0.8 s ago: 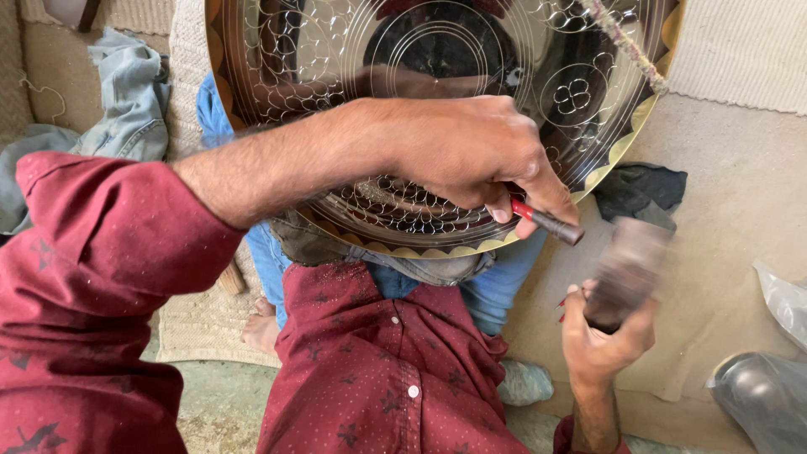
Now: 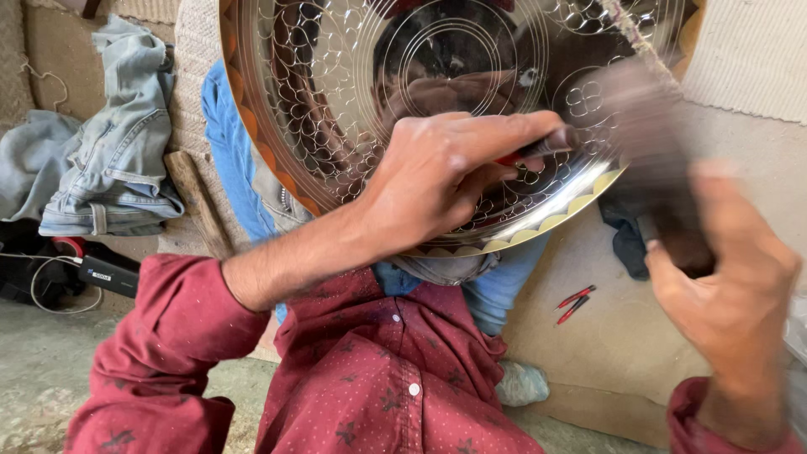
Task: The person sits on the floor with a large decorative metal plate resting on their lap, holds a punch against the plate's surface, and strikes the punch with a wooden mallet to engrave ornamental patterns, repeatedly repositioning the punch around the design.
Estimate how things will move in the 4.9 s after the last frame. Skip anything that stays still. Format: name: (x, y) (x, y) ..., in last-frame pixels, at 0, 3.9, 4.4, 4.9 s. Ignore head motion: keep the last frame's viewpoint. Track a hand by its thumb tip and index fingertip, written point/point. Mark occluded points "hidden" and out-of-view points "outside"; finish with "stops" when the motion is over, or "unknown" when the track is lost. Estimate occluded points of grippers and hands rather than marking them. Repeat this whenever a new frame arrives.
metal punch with red band: (540, 146) hidden hidden (417, 132)
dark wooden mallet: (658, 170) (527, 294) (527, 294) (590, 267)
right hand: (663, 244)/(726, 173) (553, 207)/(543, 228) (556, 250)/(562, 231) (553, 270)/(571, 253)

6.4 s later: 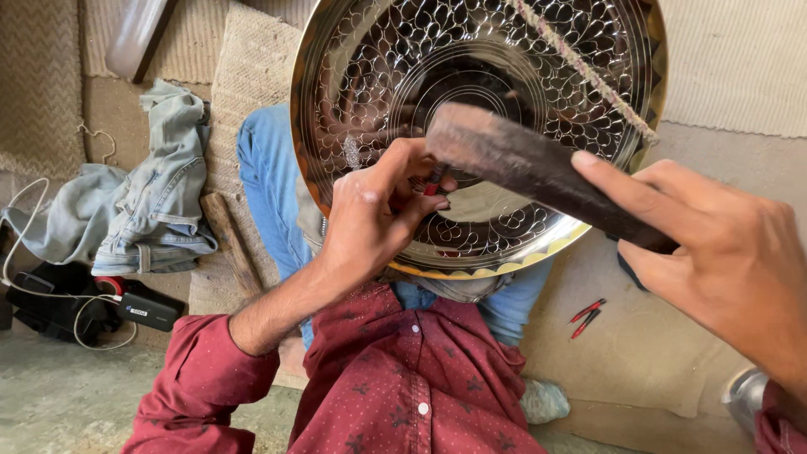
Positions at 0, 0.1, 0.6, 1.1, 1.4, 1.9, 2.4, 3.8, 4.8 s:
metal punch with red band: (435, 179) (443, 175) (464, 193) (483, 232) (490, 235) (483, 255) (484, 209) (480, 183) (495, 249)
dark wooden mallet: (549, 174) (582, 148) (560, 208) (584, 276) (560, 284) (559, 303) (686, 277) (574, 199) (659, 350)
left hand: (435, 200)/(432, 145) (439, 199)/(448, 148) (453, 204)/(485, 166) (460, 244)/(520, 220) (454, 242)/(522, 227) (456, 254)/(517, 265) (458, 222)/(507, 187) (449, 196)/(489, 153) (465, 245)/(520, 256)
right hand: (620, 240)/(583, 150) (621, 238)/(607, 139) (603, 266)/(637, 189) (548, 310)/(597, 280) (521, 316)/(583, 286) (531, 311)/(578, 306) (573, 284)/(663, 267) (611, 263)/(626, 184) (548, 314)/(618, 319)

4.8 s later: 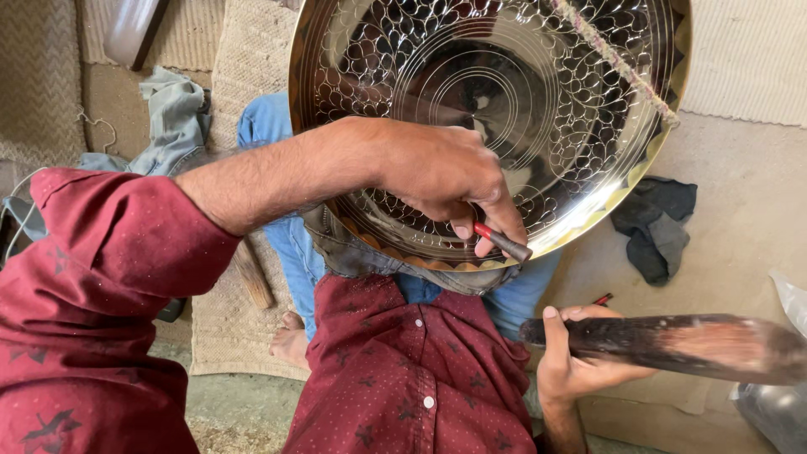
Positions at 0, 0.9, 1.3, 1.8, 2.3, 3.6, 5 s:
metal punch with red band: (501, 241) (487, 171) (437, 142) (464, 159) (490, 177) (499, 181) (534, 179)
dark wooden mallet: (668, 346) (669, 176) (573, 136) (573, 163) (601, 215) (690, 267) (705, 342)
left hand: (470, 237)/(527, 249) (449, 184)/(500, 146) (450, 165)/(434, 117) (467, 162)/(478, 129) (463, 188)/(509, 157) (464, 193)/(522, 159) (503, 190)/(564, 162)
right hand: (554, 308)/(626, 313) (589, 250)/(639, 198) (658, 203)/(651, 143) (645, 227)/(655, 135) (632, 263)/(673, 243) (583, 285)/(702, 264) (627, 320)/(756, 346)

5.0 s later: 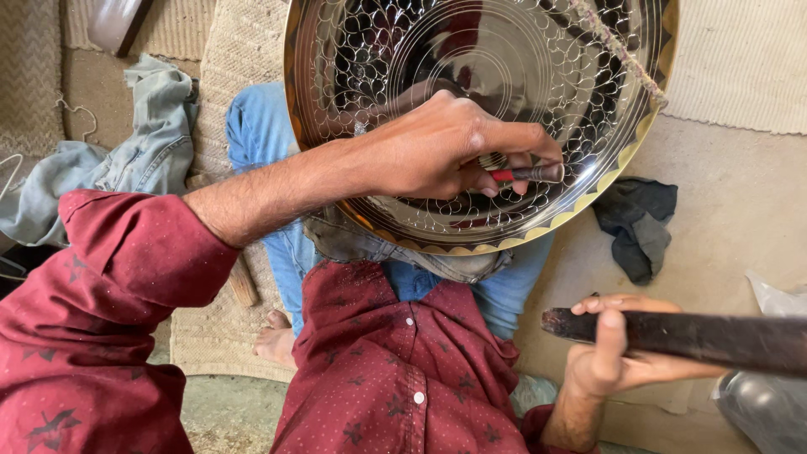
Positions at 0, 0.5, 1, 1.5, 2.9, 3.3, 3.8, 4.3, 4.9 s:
metal punch with red band: (525, 174) (527, 197) (520, 215) (512, 224) (538, 203) (529, 225) (534, 192) (517, 152) (464, 143)
dark wooden mallet: (687, 338) (590, 236) (618, 269) (564, 262) (607, 257) (600, 266) (667, 250) (726, 239) (691, 120)
left hand: (494, 185)/(554, 156) (484, 203)/(571, 185) (489, 220)/(567, 216) (479, 233)/(535, 243) (488, 206)/(560, 190) (495, 226)/(563, 238) (508, 202)/(573, 176) (497, 173)/(537, 125) (461, 159)/(468, 118)
right hand: (613, 316)/(735, 341) (552, 287)/(605, 269) (539, 285)/(624, 270) (533, 288)/(580, 277) (556, 290)/(626, 273) (533, 288)/(614, 283) (566, 272)/(673, 252) (655, 242)/(684, 246) (659, 204)/(689, 137)

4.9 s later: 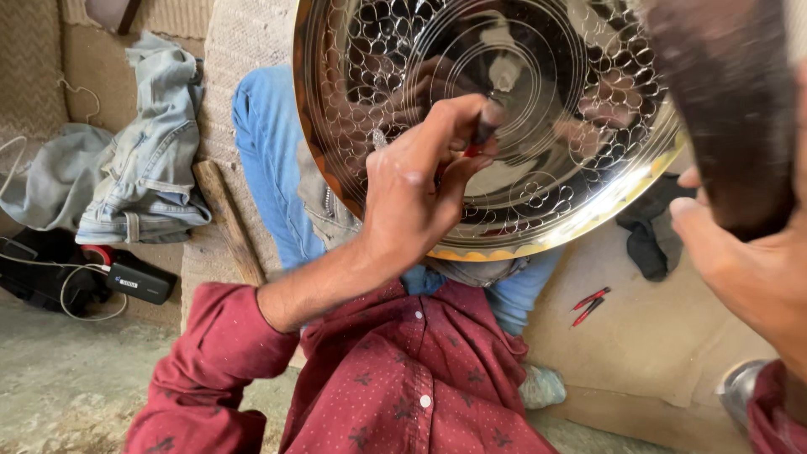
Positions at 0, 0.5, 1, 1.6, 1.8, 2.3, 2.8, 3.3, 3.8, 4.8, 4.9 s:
metal punch with red band: (482, 134) (452, 138) (475, 125) (542, 185) (539, 197) (517, 147) (483, 136) (447, 118) (457, 135) (521, 164) (512, 154)
dark wooden mallet: (729, 113) (593, 129) (628, 116) (726, 235) (710, 286) (613, 170) (611, 127) (607, 97) (601, 136) (697, 209) (605, 195)
left hand: (477, 150)/(487, 108) (466, 149)/(441, 104) (476, 146)/(472, 98) (518, 196)/(591, 168) (502, 210)/(577, 185) (467, 162)/(533, 118) (467, 153)/(490, 109) (462, 144)/(444, 92) (463, 146)/(462, 93) (478, 175)/(548, 140) (485, 170)/(534, 128)
right hand: (686, 202)/(726, 132) (727, 210)/(690, 109) (707, 205)/(711, 96) (631, 275)/(751, 243) (617, 279)/(749, 274) (647, 239)/(674, 175) (673, 218)/(688, 131) (699, 186)/(688, 77) (700, 215)/(696, 132) (614, 258)/(701, 214) (627, 251)/(658, 199)

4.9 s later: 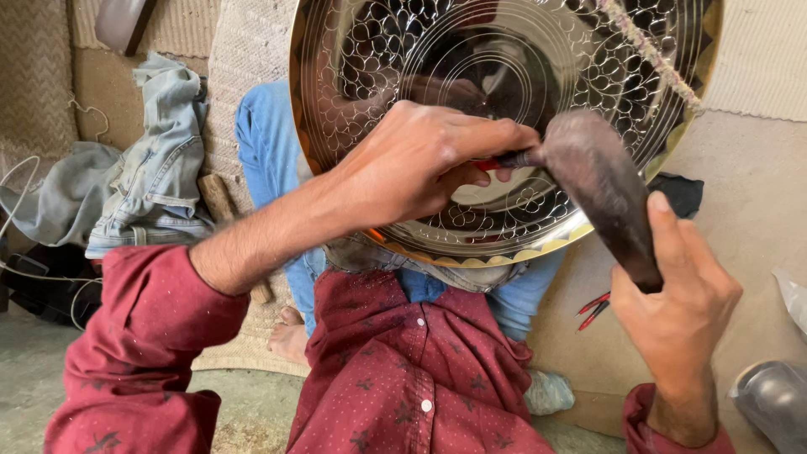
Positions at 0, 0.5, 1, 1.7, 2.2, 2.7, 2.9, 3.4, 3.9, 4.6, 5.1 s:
metal punch with red band: (509, 160) (515, 144) (520, 163) (524, 216) (535, 197) (528, 202) (521, 170) (453, 148) (522, 171) (522, 202) (526, 202)
dark wooden mallet: (605, 198) (675, 261) (696, 319) (601, 271) (617, 278) (664, 260) (684, 205) (581, 141) (650, 202) (588, 249) (653, 264)
left hand: (483, 176)/(529, 134) (500, 169)/(540, 112) (496, 183)/(544, 133) (486, 228)/(566, 219) (495, 210)/(577, 186) (495, 213)/(576, 187) (492, 181)/(544, 141) (456, 169)/(453, 116) (500, 186)/(545, 150) (478, 215)/(555, 184) (481, 212)/(558, 185)
right hand: (629, 254)/(657, 202) (567, 259)/(657, 248) (615, 297)/(741, 307) (540, 297)/(617, 286) (543, 288)/(623, 285) (575, 280)/(663, 260) (599, 262)/(671, 211) (664, 211)/(634, 106) (611, 255)/(688, 212) (570, 290)/(650, 269) (563, 286)/(670, 263)

